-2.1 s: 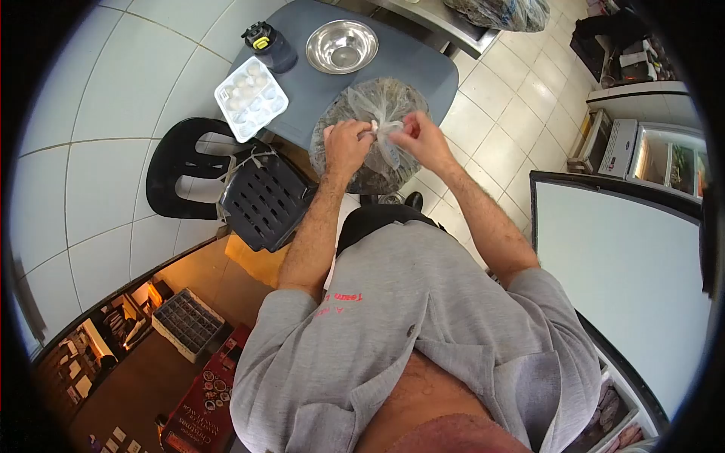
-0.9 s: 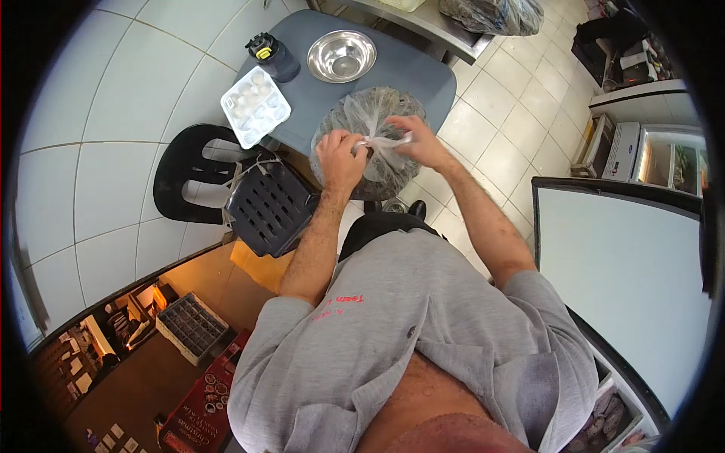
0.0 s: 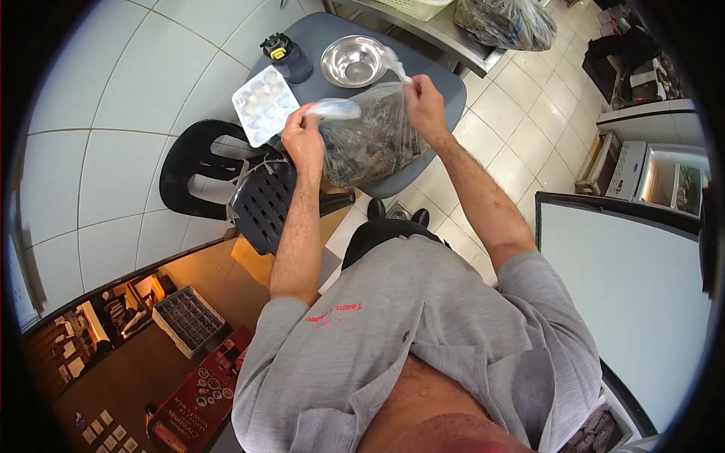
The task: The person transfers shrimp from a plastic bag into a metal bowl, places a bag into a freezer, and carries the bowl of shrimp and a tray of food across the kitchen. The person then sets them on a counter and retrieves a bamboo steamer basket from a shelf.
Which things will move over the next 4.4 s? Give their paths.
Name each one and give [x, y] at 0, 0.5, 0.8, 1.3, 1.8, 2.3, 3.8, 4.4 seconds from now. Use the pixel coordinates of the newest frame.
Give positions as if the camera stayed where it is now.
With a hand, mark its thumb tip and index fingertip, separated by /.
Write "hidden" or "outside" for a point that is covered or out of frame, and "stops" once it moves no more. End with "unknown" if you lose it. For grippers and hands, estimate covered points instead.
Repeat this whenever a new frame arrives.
clear plastic bag of shrimp: [369, 136] [367, 133] [368, 135] [376, 131] [357, 129] [360, 132] [351, 132] [343, 133]
left hand: [313, 112]/[312, 106] [313, 151]/[313, 144] [281, 167]/[272, 154] [365, 140]/[371, 129] [312, 157]/[310, 129] [338, 133]/[336, 121] [326, 151]/[323, 139] [339, 180]/[336, 174]
right hand: [410, 87]/[411, 84] [386, 146]/[373, 135] [416, 140]/[404, 107] [413, 116]/[395, 93] [386, 113]/[375, 103] [376, 130]/[365, 120] [352, 146]/[344, 141] [366, 134]/[358, 132]

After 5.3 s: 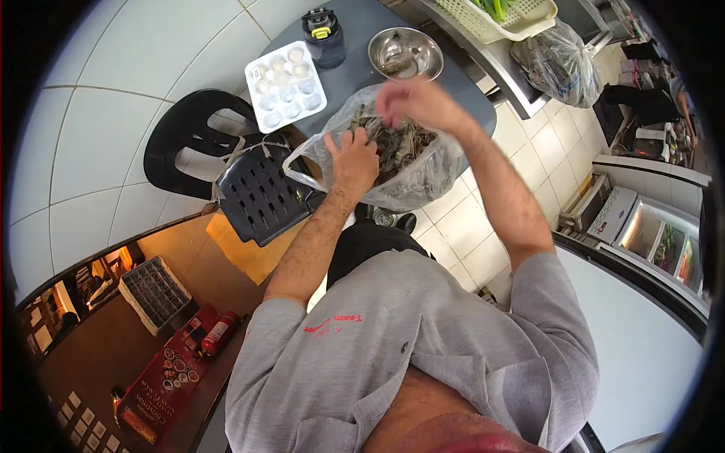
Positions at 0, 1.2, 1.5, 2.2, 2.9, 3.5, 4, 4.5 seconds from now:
raw gray shrimp: hidden hidden hidden hidden hidden [347, 96] [360, 105] [360, 105]
raw gray shrimp: hidden hidden hidden hidden hidden [416, 95] [427, 95] [437, 59]
left hand: [375, 158]/[373, 150] [394, 104]/[389, 93] [374, 117]/[373, 109] [371, 145]/[366, 123] [360, 120]/[360, 93] [364, 129]/[370, 120] [422, 173]/[404, 153] [416, 191]/[406, 168]
right hand: [388, 112]/[385, 111] [409, 94]/[397, 81] [413, 109]/[403, 92] [426, 139]/[419, 134] [421, 126]/[413, 118] [423, 104]/[415, 90] [432, 85]/[422, 80] [447, 37]/[436, 34]

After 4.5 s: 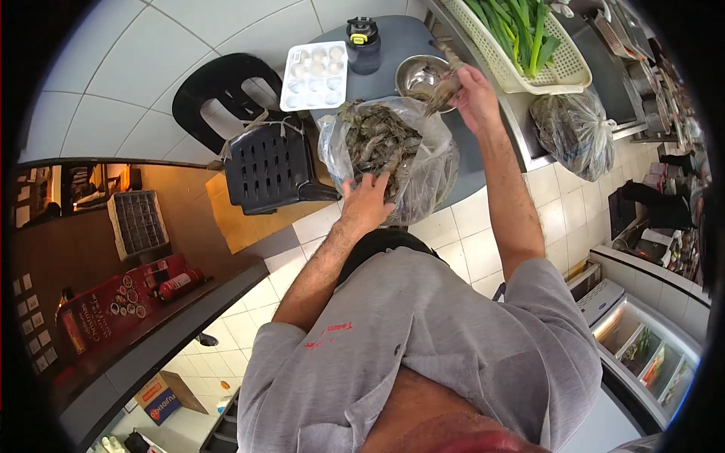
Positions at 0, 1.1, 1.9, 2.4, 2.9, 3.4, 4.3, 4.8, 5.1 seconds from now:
left hand: [390, 202]/[387, 179] [394, 181]/[385, 152] [378, 196]/[375, 169] [393, 222]/[391, 215] [395, 217]/[394, 218] [402, 221]/[405, 200] [393, 226]/[398, 213] [385, 194]/[382, 186] [391, 171]/[386, 154]
right hand: [460, 70]/[453, 65] [436, 182]/[429, 167] [424, 160]/[429, 143] [435, 199]/[438, 198] [443, 175]/[448, 163] [445, 190]/[451, 172] [425, 184]/[438, 181] [430, 182]/[441, 181] [440, 173]/[451, 174]

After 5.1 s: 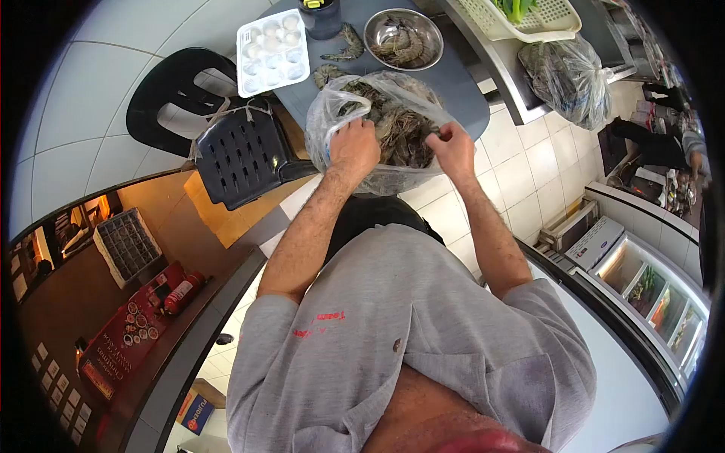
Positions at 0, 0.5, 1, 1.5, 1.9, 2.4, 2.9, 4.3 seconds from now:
raw gray shrimp: [433, 133] [412, 122] [390, 116] hidden hidden hidden hidden hidden
raw gray shrimp: hidden hidden hidden hidden hidden [431, 138] [402, 134] [432, 82]
left hand: [376, 142]/[367, 125] [354, 127]/[341, 115] [388, 127]/[379, 107] [395, 210]/[395, 190] [396, 215]/[395, 213] [397, 219]/[397, 209] [387, 139]/[385, 119] [382, 209]/[382, 182]
right hand: [431, 137]/[443, 136] [418, 111]/[419, 112] [406, 128]/[402, 107] [417, 167]/[414, 166] [404, 184]/[419, 177] [439, 146]/[445, 135] [415, 139]/[410, 132] [442, 80]/[440, 70]

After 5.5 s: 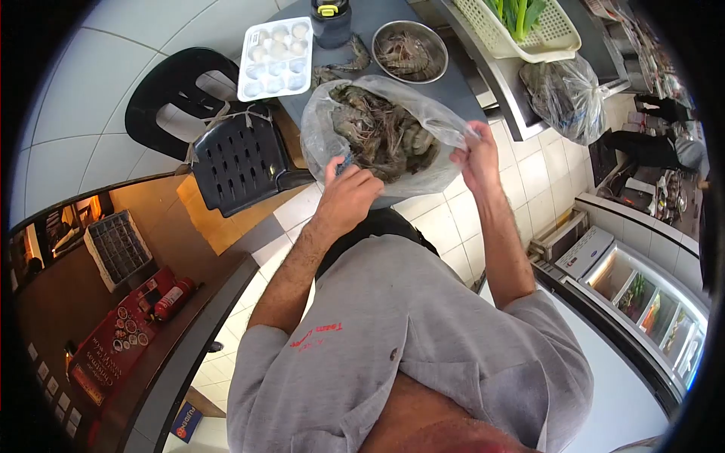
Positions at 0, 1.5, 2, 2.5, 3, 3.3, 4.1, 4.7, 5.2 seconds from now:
raw gray shrimp: hidden [415, 128] [393, 118] [398, 131] [410, 162] hidden hidden hidden hidden
left hand: [377, 191]/[375, 189] [410, 137]/[401, 124] [369, 128]/[369, 113] [381, 153]/[378, 126] [366, 173]/[365, 160] [395, 135]/[394, 120] [390, 133]/[383, 129] [357, 92]/[348, 95] [345, 99]/[338, 100]
right hand: [464, 128]/[466, 118] [471, 132]/[461, 118] [438, 125]/[440, 88] [419, 140]/[412, 122] [425, 169]/[418, 154] [416, 170]/[411, 160] [425, 122]/[418, 111] [428, 104]/[430, 93] [434, 122]/[430, 114]

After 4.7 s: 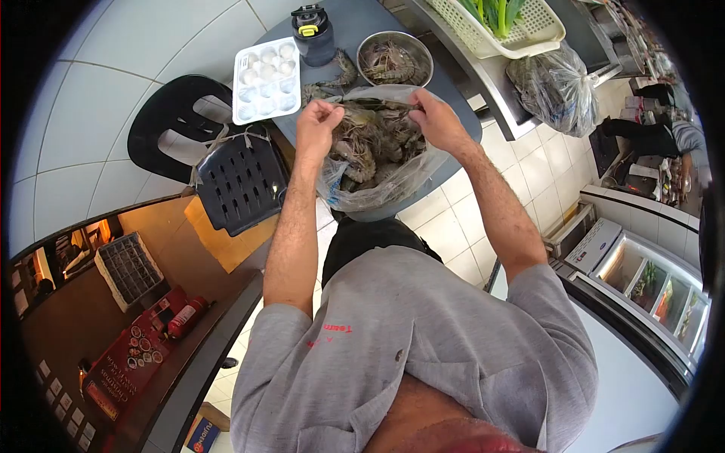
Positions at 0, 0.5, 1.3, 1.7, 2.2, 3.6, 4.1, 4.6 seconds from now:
raw gray shrimp: hidden [416, 136] [408, 90] [428, 62] [389, 62] stops
raw gray shrimp: hidden hidden [322, 137] [324, 137] [387, 126] [409, 88] [417, 138] hidden
raw gray shrimp: hidden hidden hidden hidden hidden [370, 166] [365, 133] [376, 139]
left hand: [342, 109]/[334, 113] [332, 116]/[326, 118] [332, 145]/[318, 124] [336, 142]/[322, 121] [384, 144]/[376, 128] [369, 174]/[363, 158] [351, 138]/[352, 121] [368, 151]/[364, 133]
right hand: [413, 114]/[414, 102] [421, 131]/[417, 123] [418, 85]/[409, 80] [427, 67]/[424, 56] [398, 136]/[388, 116] [423, 83]/[418, 79] [409, 115]/[405, 114] [389, 153]/[372, 125]

